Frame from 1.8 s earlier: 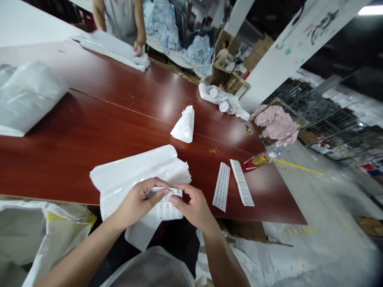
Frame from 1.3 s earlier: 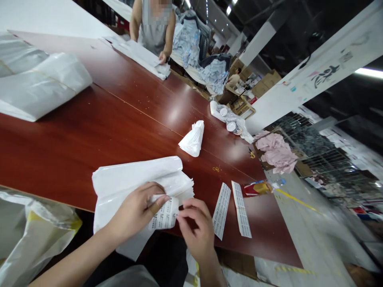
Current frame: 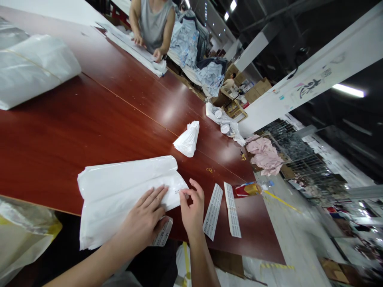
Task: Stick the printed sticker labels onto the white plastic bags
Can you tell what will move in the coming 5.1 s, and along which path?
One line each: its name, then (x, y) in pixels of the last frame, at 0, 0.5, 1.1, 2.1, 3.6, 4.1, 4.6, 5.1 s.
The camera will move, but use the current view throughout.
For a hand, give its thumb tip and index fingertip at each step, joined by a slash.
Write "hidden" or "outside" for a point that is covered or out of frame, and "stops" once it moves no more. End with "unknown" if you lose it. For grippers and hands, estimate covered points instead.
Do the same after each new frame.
partly used sticker label sheet: (163, 233) (163, 234) (164, 240) (152, 210) (154, 239) (156, 249) (156, 246) (154, 254)
left hand: (167, 214)/(164, 215) (168, 216)/(164, 217) (168, 228)/(164, 230) (151, 193)/(147, 197) (163, 213)/(159, 218) (166, 222)/(165, 221) (165, 225)/(165, 225) (167, 234)/(163, 237)
right hand: (183, 193)/(181, 194) (183, 190)/(184, 191) (179, 188)/(173, 188) (193, 189)/(186, 183) (182, 220)/(180, 222) (191, 217)/(190, 217) (187, 194)/(189, 190) (173, 190)/(170, 191)

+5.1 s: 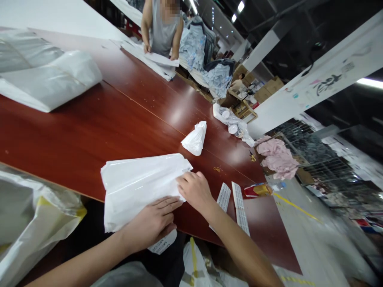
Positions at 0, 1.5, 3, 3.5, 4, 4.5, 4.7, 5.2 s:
stack of white plastic bags: (144, 186) (145, 178) (141, 185) (145, 179) (145, 182) (144, 175) (144, 175) (145, 181)
partly used sticker label sheet: (163, 242) (161, 218) (161, 245) (163, 220) (159, 247) (168, 203) (167, 207) (168, 240)
left hand: (176, 224)/(172, 228) (168, 193)/(160, 204) (176, 221)/(176, 223) (166, 199)/(167, 204) (173, 222)/(167, 227) (170, 184)/(164, 193) (171, 191)/(161, 201) (179, 217)/(178, 218)
right hand: (181, 185)/(179, 186) (172, 211)/(167, 209) (147, 158)/(146, 155) (187, 189)/(183, 182) (178, 176)/(179, 178) (170, 198)/(170, 181) (171, 196)/(168, 187) (208, 185)/(205, 186)

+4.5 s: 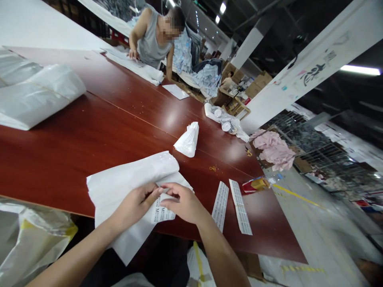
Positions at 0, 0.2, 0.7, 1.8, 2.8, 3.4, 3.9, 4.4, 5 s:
stack of white plastic bags: (133, 183) (133, 183) (135, 190) (134, 193) (141, 193) (134, 199) (135, 180) (137, 181) (141, 181)
partly used sticker label sheet: (160, 210) (160, 214) (164, 248) (162, 253) (165, 249) (173, 272) (156, 219) (157, 212) (157, 204)
left hand: (161, 190)/(156, 200) (163, 197)/(153, 208) (174, 222)/(173, 223) (172, 231)/(172, 230) (165, 233)/(165, 231) (174, 242)/(175, 241) (157, 193)/(155, 198) unknown
right hand: (162, 205)/(161, 186) (164, 202)/(161, 193) (201, 187)/(199, 187) (168, 196)/(169, 198) (175, 201)/(177, 200) (127, 169)/(124, 170) (181, 190)/(175, 192) (184, 192)/(176, 194) (164, 202)/(165, 189)

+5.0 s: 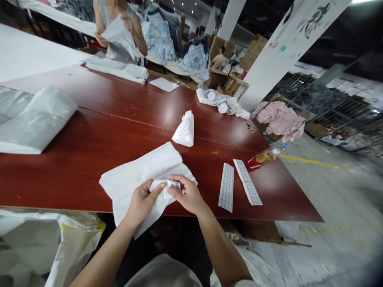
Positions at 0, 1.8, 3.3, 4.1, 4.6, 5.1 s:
stack of white plastic bags: (144, 175) hidden (157, 178) (142, 187) (141, 186) (139, 188)
partly used sticker label sheet: (163, 191) hidden (185, 220) (179, 219) (176, 229) (183, 229)

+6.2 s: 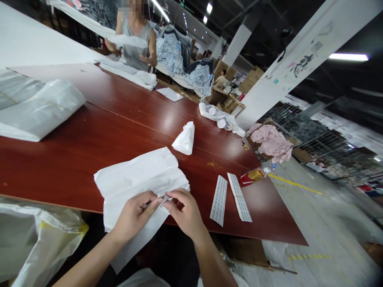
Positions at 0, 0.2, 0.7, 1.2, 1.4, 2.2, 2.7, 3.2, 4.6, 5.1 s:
stack of white plastic bags: (139, 182) (139, 182) (137, 185) (137, 186) (135, 189) (140, 177) (139, 181) (138, 182) (144, 185) (139, 180)
partly used sticker label sheet: (156, 212) (155, 214) (169, 219) (169, 226) (166, 229) (150, 222) (170, 219) (169, 217) hidden hidden
left hand: (161, 199)/(158, 207) (161, 196)/(159, 204) (171, 210)/(170, 211) (170, 214)/(170, 216) (171, 215)/(171, 217) (160, 192)/(158, 201) (169, 210)/(174, 205) (168, 209)/(173, 204) unknown
right hand: (166, 202)/(165, 200) (169, 209)/(168, 209) (185, 183)/(186, 183) (183, 181)/(179, 178) (144, 193)/(141, 184) (163, 206)/(159, 205) (187, 189)/(187, 190) (187, 190)/(183, 185) (169, 181)/(163, 184) (205, 202)/(205, 191)

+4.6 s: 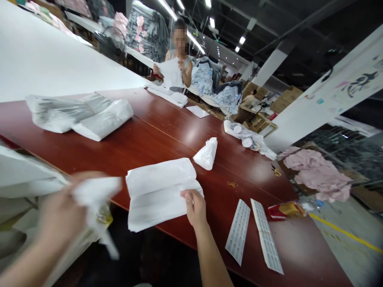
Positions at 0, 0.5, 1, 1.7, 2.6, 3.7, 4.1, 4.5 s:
full sticker label sheet: (238, 231) (238, 231) (238, 231) (236, 234) (169, 236) (173, 236) (178, 235) (183, 235)
right hand: (187, 193)/(180, 195) (222, 225)/(222, 213) (239, 275)/(241, 273) (244, 264)/(240, 265) (231, 217)/(230, 206) (211, 191)/(210, 192) (200, 198)/(199, 192) (201, 196)/(198, 196)

